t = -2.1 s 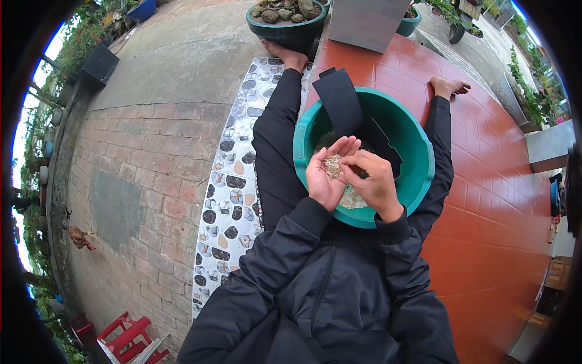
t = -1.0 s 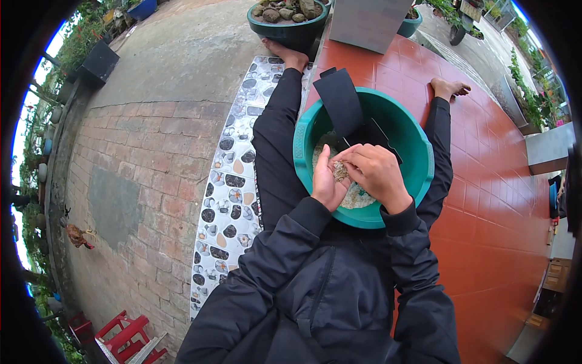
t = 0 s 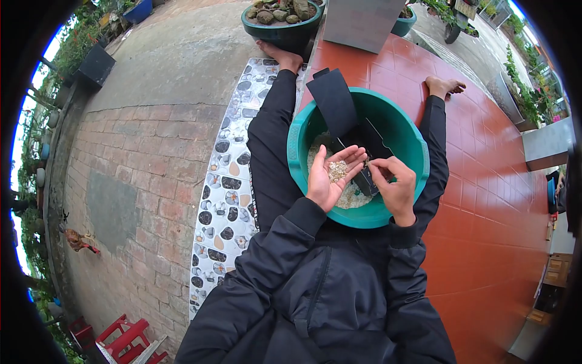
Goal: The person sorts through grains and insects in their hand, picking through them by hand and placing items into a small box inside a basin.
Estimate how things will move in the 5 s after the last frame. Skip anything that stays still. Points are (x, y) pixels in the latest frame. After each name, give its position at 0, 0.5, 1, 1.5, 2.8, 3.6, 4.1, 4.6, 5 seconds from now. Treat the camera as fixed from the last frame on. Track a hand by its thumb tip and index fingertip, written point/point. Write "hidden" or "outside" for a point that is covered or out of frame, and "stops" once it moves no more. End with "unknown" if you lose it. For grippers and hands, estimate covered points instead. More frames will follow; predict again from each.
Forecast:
right hand: (373, 168)/(374, 163) (349, 169)/(348, 164) (348, 167)/(345, 162) (353, 168)/(349, 163) (343, 170)/(342, 164) (345, 172)/(343, 166) (386, 165)/(387, 163) (381, 164)/(383, 162) (346, 167)/(344, 163)

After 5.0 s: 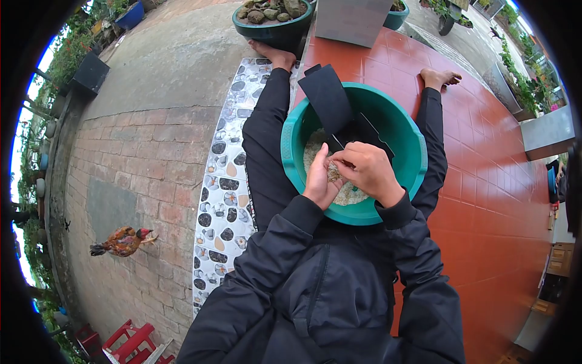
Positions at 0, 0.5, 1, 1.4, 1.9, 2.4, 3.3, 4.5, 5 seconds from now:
right hand: (341, 164)/(339, 160) (337, 167)/(336, 163) (346, 162)/(342, 157) (353, 156)/(349, 153) (387, 154)/(389, 155) (350, 181)/(353, 175) (347, 183)/(348, 178) (383, 160)/(383, 162) (348, 185)/(349, 178)

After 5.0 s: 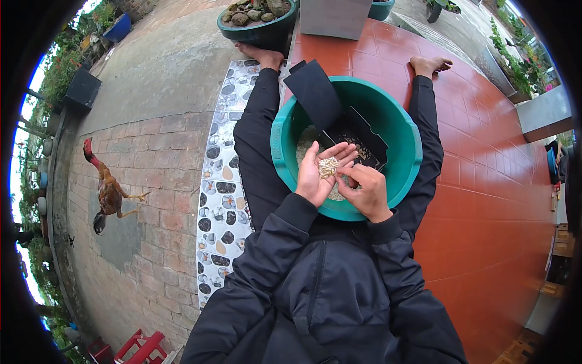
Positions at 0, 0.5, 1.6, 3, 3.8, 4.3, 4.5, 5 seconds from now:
right hand: (341, 180)/(341, 173) (338, 182)/(338, 175) (378, 151)/(378, 147) (346, 173)/(346, 167) (347, 172)/(346, 166) (350, 171)/(352, 165) (349, 172)/(350, 165) (347, 174)/(347, 168)

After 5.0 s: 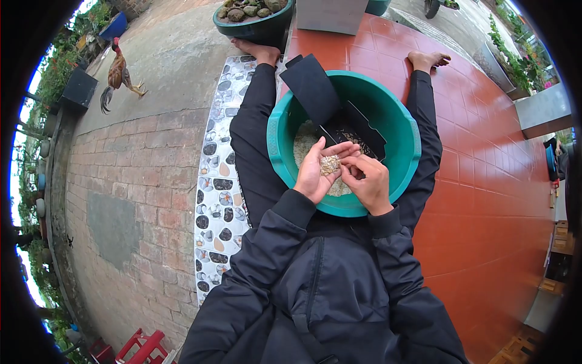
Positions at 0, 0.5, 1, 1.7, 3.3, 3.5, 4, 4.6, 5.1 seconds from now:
right hand: (345, 170)/(345, 163) (343, 171)/(344, 164) (354, 161)/(355, 154) (342, 172)/(342, 165) (339, 176)/(339, 169) (339, 175)/(339, 169) (340, 176)/(340, 169) (357, 163)/(354, 160) (385, 145)/(380, 142)

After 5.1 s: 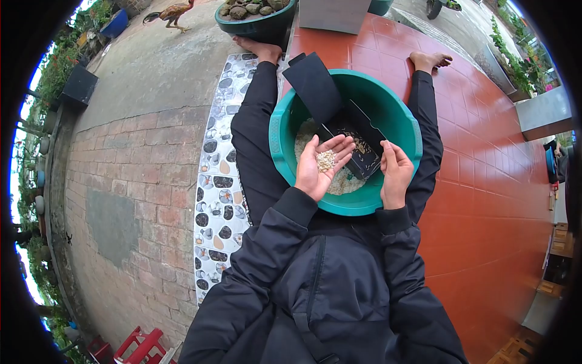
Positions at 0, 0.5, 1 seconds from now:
left hand: (315, 135)/(343, 136) (321, 137)/(352, 143) (323, 136)/(355, 145)
right hand: (386, 144)/(381, 141) (349, 162)/(350, 157) (345, 165)/(347, 161)

